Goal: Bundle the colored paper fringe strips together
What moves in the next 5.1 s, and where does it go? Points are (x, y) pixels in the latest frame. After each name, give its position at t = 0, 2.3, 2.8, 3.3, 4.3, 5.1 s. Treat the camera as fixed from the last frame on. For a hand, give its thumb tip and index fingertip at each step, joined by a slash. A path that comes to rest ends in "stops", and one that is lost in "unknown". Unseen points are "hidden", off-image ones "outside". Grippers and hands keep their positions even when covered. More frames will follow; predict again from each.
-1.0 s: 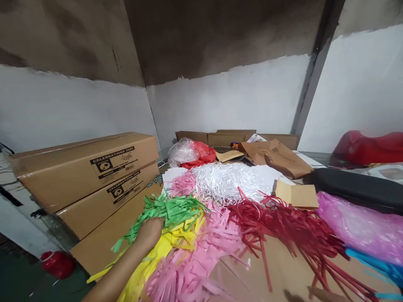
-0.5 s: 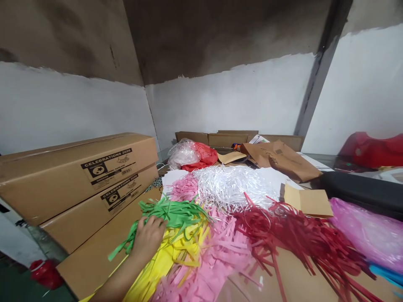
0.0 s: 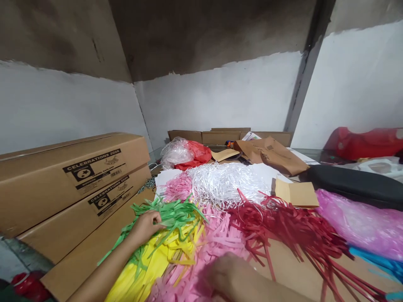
green paper fringe strip: (161, 220) outside outside outside outside outside
right hand: (205, 291)/(202, 288) outside outside outside outside outside

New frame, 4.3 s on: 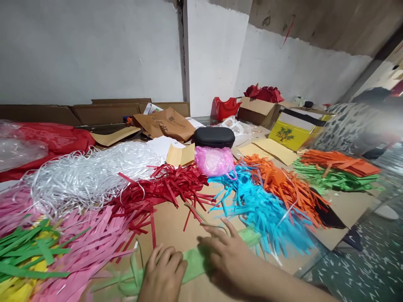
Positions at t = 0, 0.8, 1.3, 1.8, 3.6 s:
green paper fringe strip: (192, 263) (189, 257) (189, 254) (185, 258) (189, 256)
left hand: (177, 270)/(187, 267) (177, 256)/(175, 267) (171, 259)/(180, 257) (180, 259)/(183, 261) (172, 260)/(172, 264)
right hand: (207, 268)/(206, 259) (202, 243)/(205, 246) (200, 245)/(202, 240) (195, 251)/(193, 246) (201, 248)/(203, 248)

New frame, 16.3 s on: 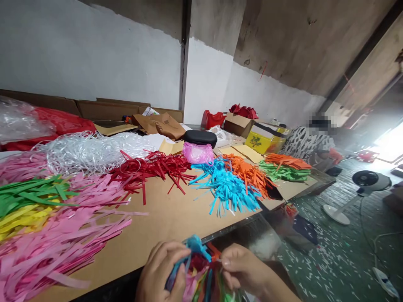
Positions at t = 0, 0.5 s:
left hand: (182, 260)/(193, 253) (201, 260)/(202, 267)
right hand: (223, 259)/(230, 283) (224, 270)/(234, 290)

